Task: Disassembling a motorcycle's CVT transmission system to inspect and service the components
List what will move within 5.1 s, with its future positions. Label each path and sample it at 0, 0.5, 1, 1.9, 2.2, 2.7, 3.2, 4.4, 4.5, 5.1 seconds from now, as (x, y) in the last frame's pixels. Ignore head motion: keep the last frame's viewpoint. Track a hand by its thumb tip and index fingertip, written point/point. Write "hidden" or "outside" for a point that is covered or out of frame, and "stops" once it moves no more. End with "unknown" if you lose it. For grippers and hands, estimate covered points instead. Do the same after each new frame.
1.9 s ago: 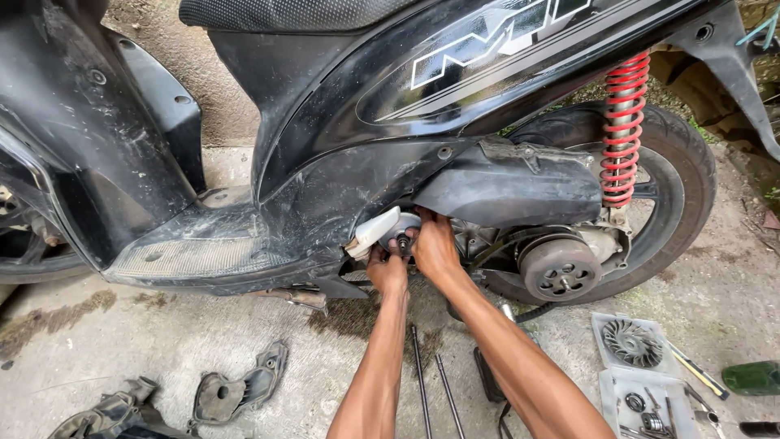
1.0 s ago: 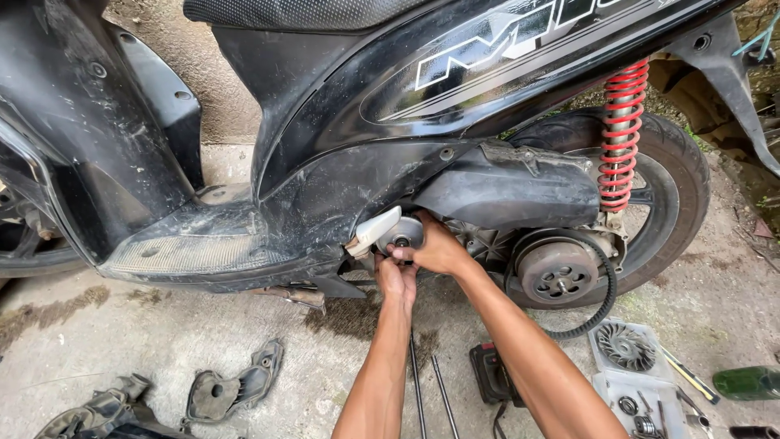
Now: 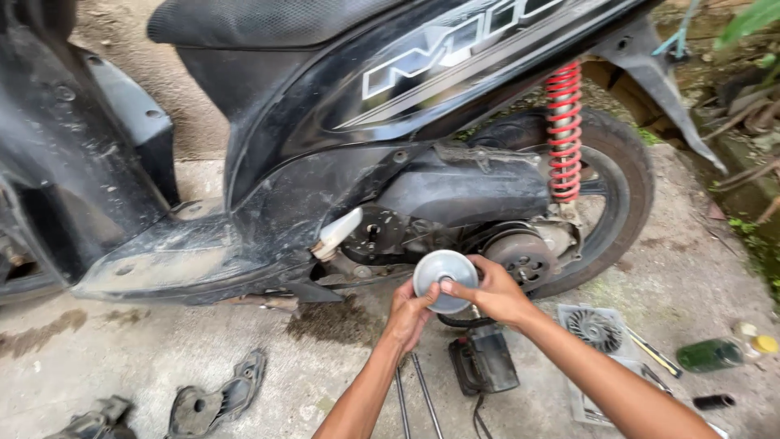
silver variator pulley: (445, 280) (561, 323) (566, 325) (584, 345) (597, 354) (605, 358) (603, 355) (576, 353) stops
dark metal ramp plate: hidden hidden hidden hidden hidden (608, 359) (601, 352) (581, 353) stops
left hand: (438, 282)/(437, 273) (553, 325)/(555, 320) (569, 321)/(557, 323) (581, 337)/(574, 342) (589, 335)/(591, 338) (609, 356)/(585, 344) (595, 341)/(585, 345) (560, 332)/(568, 335) stops
right hand: (444, 289)/(453, 266) (571, 331)/(572, 312) (634, 338)/(635, 330) (598, 354)/(600, 339) (612, 360)/(612, 346) (615, 363)/(605, 347) (611, 365)/(600, 349) (592, 369)/(594, 361) stops

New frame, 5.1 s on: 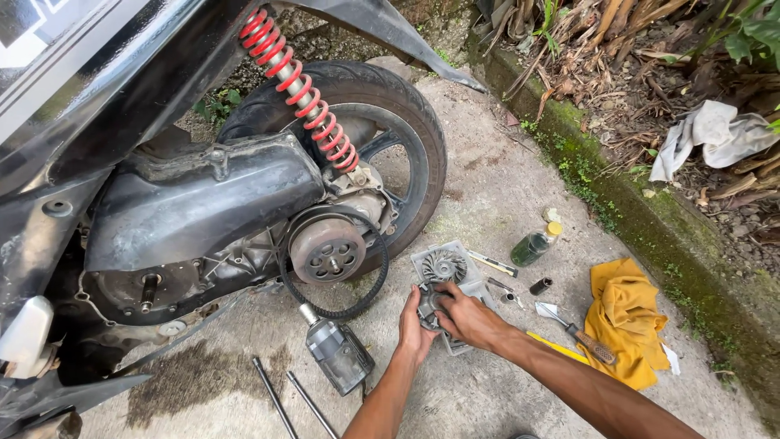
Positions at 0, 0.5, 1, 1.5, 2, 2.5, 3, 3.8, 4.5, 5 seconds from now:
silver variator pulley: (430, 306) (426, 304) (440, 306) (440, 303) (440, 304) (444, 310) (447, 305) (445, 312) (435, 303) (432, 306)
left hand: (411, 286)/(425, 287) (407, 288)/(420, 282) (411, 290)/(429, 295) (415, 289)/(428, 298) (415, 292)/(431, 304) (417, 290)/(434, 305) (420, 287)/(435, 308) (421, 288)/(436, 295) stops
right hand: (441, 315)/(438, 305) (437, 318)/(435, 292) (446, 271)/(442, 301) (456, 277)/(450, 303) (458, 278)/(449, 300) (453, 278)/(444, 294) (454, 279)/(446, 295) (452, 277)/(447, 296) (447, 331)/(451, 279) (444, 328)/(454, 273)

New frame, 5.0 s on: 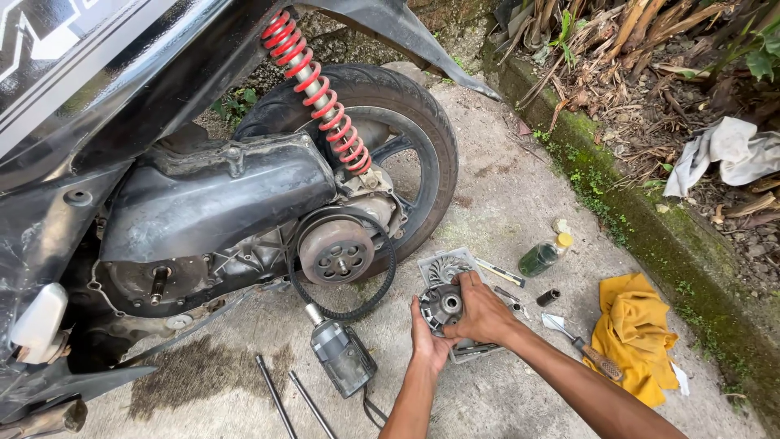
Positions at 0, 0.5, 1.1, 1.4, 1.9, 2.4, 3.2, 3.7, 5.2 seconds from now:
silver variator pulley: (438, 311) (428, 315) (419, 327) (424, 323) (425, 312) (429, 310) (433, 311) (426, 307) (444, 321)
dark metal ramp plate: (447, 302) (472, 282) (459, 271) stops
left hand: (414, 298)/(443, 295) (402, 305)/(427, 301) (390, 318)/(418, 313) (395, 312)/(424, 308) (400, 303)/(424, 303) (407, 293)/(423, 302) (409, 288)/(429, 300) (403, 289)/(421, 296) (420, 307)/(440, 308)
right hand: (449, 333)/(462, 279) (493, 267)/(465, 277) (469, 259)/(470, 272) (468, 264)/(478, 270) (428, 318)/(427, 302) (432, 314)/(427, 303) (447, 293)/(438, 296) (434, 313)/(429, 293) (448, 322)/(446, 299)

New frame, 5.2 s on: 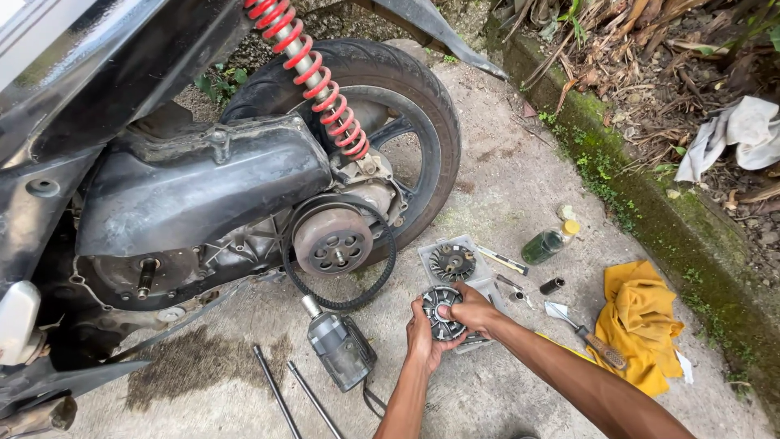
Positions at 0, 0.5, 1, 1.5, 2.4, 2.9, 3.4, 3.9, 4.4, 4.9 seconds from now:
silver variator pulley: (442, 313) (440, 301) (439, 312) (438, 318) (441, 318) (444, 293) (443, 292) (441, 292) (433, 298) (430, 299)
left hand: (418, 299)/(439, 300) (416, 283)/(436, 287) (414, 294)/(434, 297) (414, 300)/(433, 304) (418, 300)/(435, 303) (436, 283)/(433, 287) (439, 290)/(432, 284) (413, 279)/(425, 279) (405, 286)/(432, 280) (401, 286)/(429, 278)
right hand: (446, 314)/(445, 291) (444, 300)/(442, 281) (442, 315)/(441, 291) (439, 321)/(439, 295) (443, 318)/(442, 297) (451, 295)/(457, 282) (449, 288)/(456, 280) (457, 279)/(454, 279) (455, 272)/(439, 269) (460, 270)/(450, 272)

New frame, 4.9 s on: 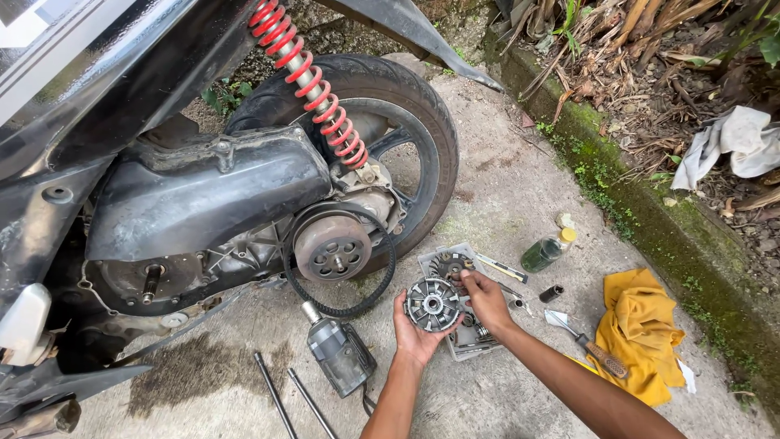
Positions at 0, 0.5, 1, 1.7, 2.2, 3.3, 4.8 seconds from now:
silver variator pulley: (433, 305) (437, 310) (437, 311) (427, 310) (446, 295) (405, 303) (407, 304)
left hand: (403, 292)/(431, 284) (410, 296)/(434, 290) (408, 299)/(433, 293) (398, 299)/(423, 291) (459, 293)/(448, 278) (371, 290)/(388, 287) (373, 299)/(394, 287)
right hand: (462, 276)/(452, 278) (450, 299)/(450, 282) (453, 299)/(452, 285) (463, 288)/(456, 280) (457, 283)/(447, 284) (479, 288)/(463, 270) (452, 295)/(435, 300)

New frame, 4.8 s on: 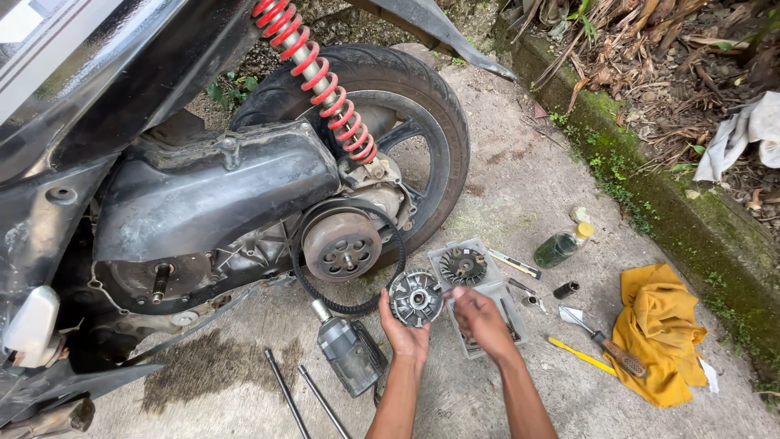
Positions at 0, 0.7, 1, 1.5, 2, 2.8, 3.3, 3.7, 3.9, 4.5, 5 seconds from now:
bunch of small roller weights: hidden hidden (474, 302) (474, 305) (475, 307) (475, 303) (483, 303) (480, 306) (496, 315) (498, 297) (488, 293)
right hand: (462, 290)/(444, 296) (427, 330)/(429, 315) (477, 288)/(470, 294) (477, 293)/(470, 286) (486, 288)/(461, 279) (485, 285)/(461, 273) (487, 289)/(484, 291) (483, 294)/(483, 297) (497, 297)/(499, 299) (513, 287)/(489, 264) (505, 283)/(488, 272)

